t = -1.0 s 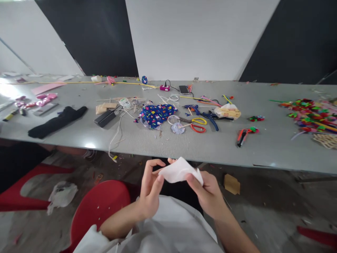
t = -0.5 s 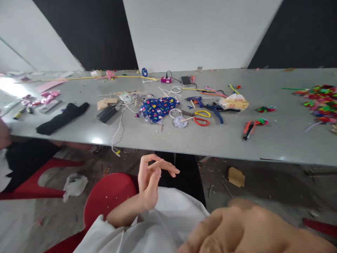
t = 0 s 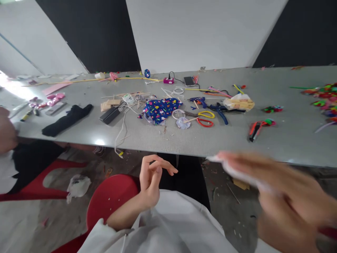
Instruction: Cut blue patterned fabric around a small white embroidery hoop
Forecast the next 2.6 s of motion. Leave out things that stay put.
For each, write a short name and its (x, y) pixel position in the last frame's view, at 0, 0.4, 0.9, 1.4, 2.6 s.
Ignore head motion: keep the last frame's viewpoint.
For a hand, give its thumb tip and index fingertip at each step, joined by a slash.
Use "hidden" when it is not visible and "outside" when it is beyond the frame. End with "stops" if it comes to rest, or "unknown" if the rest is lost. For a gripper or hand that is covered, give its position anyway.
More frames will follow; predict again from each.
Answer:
white tissue: (244, 176) (237, 181) (231, 184) (228, 187) hidden
plastic bag with pale yellow contents: (239, 103) (236, 103) (256, 103) (278, 104) (278, 104)
left hand: (158, 168)/(161, 163) (158, 161)/(160, 157) (156, 150)/(157, 148) (177, 112)/(181, 108) (179, 117)/(181, 115)
right hand: (254, 175)/(228, 164) (233, 109)/(241, 102) unknown

